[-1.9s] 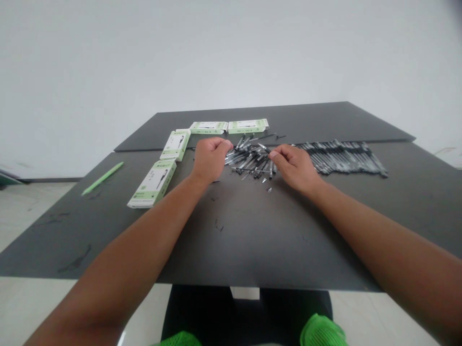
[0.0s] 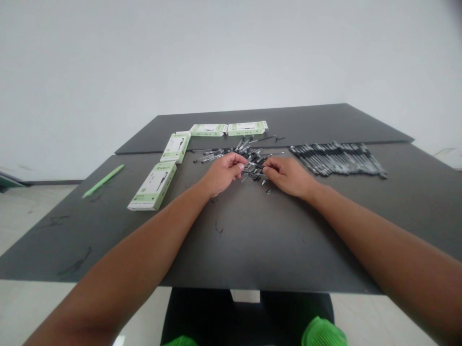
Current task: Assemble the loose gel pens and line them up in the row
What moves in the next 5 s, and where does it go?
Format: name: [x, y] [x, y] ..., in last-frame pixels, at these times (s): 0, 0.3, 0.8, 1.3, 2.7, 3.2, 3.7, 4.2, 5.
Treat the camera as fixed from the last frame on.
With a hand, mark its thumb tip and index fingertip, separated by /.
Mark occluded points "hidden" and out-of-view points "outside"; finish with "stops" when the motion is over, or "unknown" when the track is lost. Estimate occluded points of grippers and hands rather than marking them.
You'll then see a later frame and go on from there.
black and clear gel pen: [258, 168] [258, 168] [257, 170] [256, 168] [256, 169] [256, 169] [256, 170] [257, 169] [294, 156]
right hand: [264, 169]/[267, 175] [264, 171]/[266, 176] [262, 174]/[263, 177] [265, 174]/[262, 175] [265, 176]/[262, 176] [265, 177]/[262, 176] [266, 177]/[263, 177] [265, 177]/[262, 177] [298, 160]/[298, 162]

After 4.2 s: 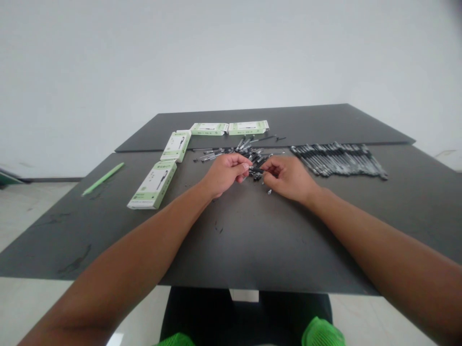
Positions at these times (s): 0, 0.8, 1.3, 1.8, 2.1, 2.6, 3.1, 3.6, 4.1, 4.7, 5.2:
black and clear gel pen: [258, 169] [294, 156] [297, 155] [298, 155] [298, 155] hidden hidden hidden hidden hidden hidden
left hand: [252, 167]/[251, 167] [240, 162]/[240, 161] [240, 164]/[241, 163] [238, 162]/[238, 162] [236, 164]/[238, 162] [233, 161]/[233, 159] [239, 165]/[240, 163] [246, 177]/[249, 177] [245, 175]/[247, 176] [243, 172]/[246, 173] [243, 171]/[246, 172]
right hand: [266, 177]/[263, 177] [299, 160]/[299, 162] [300, 161]/[300, 163] [300, 162]/[301, 163] [300, 162]/[302, 162] [266, 170]/[265, 169] [270, 171]/[270, 169] [274, 169]/[274, 164] [275, 169]/[275, 164] [275, 168]/[273, 163] [275, 168]/[271, 167]

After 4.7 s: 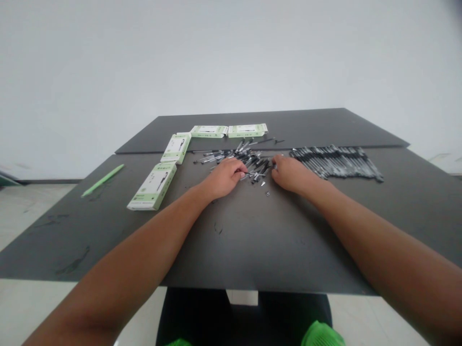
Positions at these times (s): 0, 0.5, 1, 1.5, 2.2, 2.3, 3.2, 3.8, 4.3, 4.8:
black and clear gel pen: hidden [262, 172] [261, 169] [258, 157] [257, 161] [257, 161] [257, 164] [258, 165] stops
left hand: [243, 174]/[245, 175] [243, 173]/[246, 174] [242, 171]/[245, 172] [232, 163]/[238, 163] [233, 163]/[239, 164] [233, 163]/[239, 164] [234, 163]/[240, 164] [237, 163]/[243, 158] [234, 163]/[236, 150] [234, 157]/[237, 154]
right hand: [274, 170]/[272, 165] [274, 170]/[270, 169] [274, 165]/[274, 168] [273, 163]/[268, 156] [274, 168]/[267, 165] [274, 168]/[267, 165] [273, 170]/[264, 170] [271, 172]/[263, 171] [272, 171]/[266, 170] [273, 170]/[267, 169]

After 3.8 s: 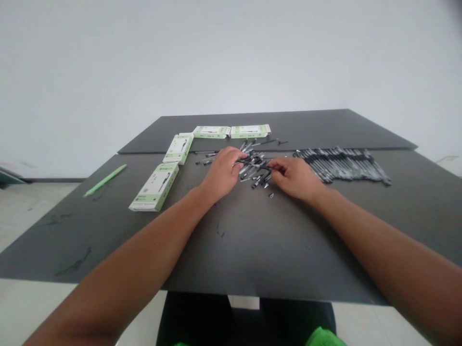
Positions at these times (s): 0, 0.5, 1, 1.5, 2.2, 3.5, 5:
left hand: [240, 164]/[247, 159] [237, 164]/[239, 151] [237, 158]/[240, 155] [249, 159]/[244, 164] [252, 168]/[253, 164] [254, 170]/[255, 168] [255, 172]/[251, 171]
right hand: [274, 173]/[267, 173] [276, 173]/[269, 172] [277, 172]/[271, 170] [274, 173]/[270, 172] [271, 175]/[266, 174] [265, 176]/[266, 175] [264, 176]/[265, 180]

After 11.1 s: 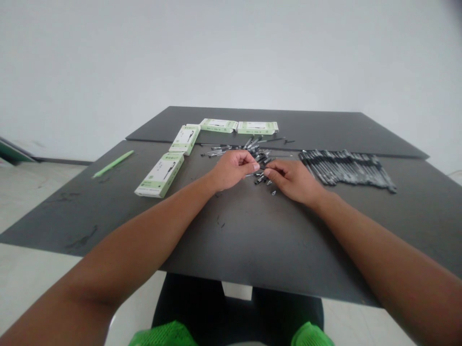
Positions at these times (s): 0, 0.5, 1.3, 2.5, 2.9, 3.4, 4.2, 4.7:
black and clear gel pen: [263, 170] [265, 169] [283, 148] [276, 163] [274, 164] [270, 158] [266, 167] [266, 168]
left hand: [261, 167]/[253, 169] [261, 164]/[255, 167] [254, 176]/[261, 174] [264, 185]/[268, 181] [264, 185]/[261, 183] [256, 170]/[256, 173] [250, 158]/[253, 159] [252, 159]/[255, 160]
right hand: [264, 171]/[270, 179] [267, 168]/[273, 177] [286, 151]/[285, 161] [268, 160]/[272, 169] [265, 162]/[268, 171] [268, 160]/[271, 169] [270, 166]/[272, 173] [270, 168]/[270, 175]

